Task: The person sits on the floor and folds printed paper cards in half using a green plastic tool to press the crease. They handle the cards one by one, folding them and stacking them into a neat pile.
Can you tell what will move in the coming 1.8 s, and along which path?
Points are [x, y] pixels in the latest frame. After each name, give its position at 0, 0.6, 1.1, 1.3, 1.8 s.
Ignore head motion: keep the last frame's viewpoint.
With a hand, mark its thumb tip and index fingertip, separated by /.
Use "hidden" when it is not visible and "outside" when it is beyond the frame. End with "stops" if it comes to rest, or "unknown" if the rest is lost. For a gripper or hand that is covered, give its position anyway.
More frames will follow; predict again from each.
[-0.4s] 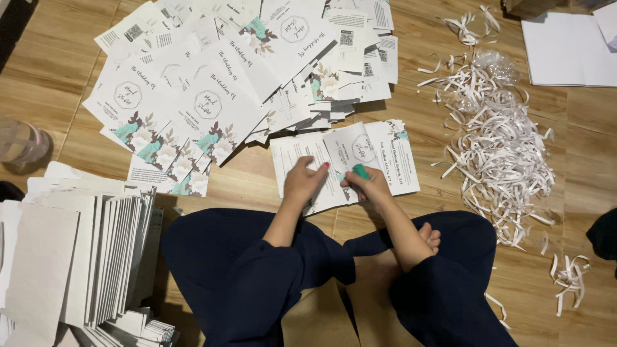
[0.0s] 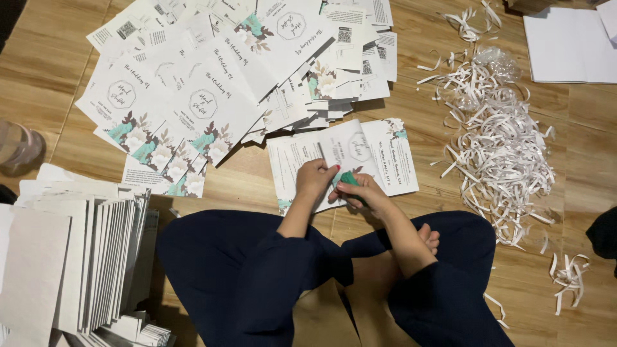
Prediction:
green plastic creasing tool: [349, 179] [365, 161] [368, 161] [360, 161] [360, 161]
white floral wedding invitation card: [347, 160] [329, 169] [337, 167] [331, 169] [332, 168]
left hand: [337, 170]/[333, 172] [295, 179]/[279, 158] [302, 197]/[293, 156] stops
right hand: [334, 185]/[337, 192] [340, 170]/[358, 158] [350, 166]/[366, 145] [345, 170]/[358, 146] [344, 169]/[358, 145]

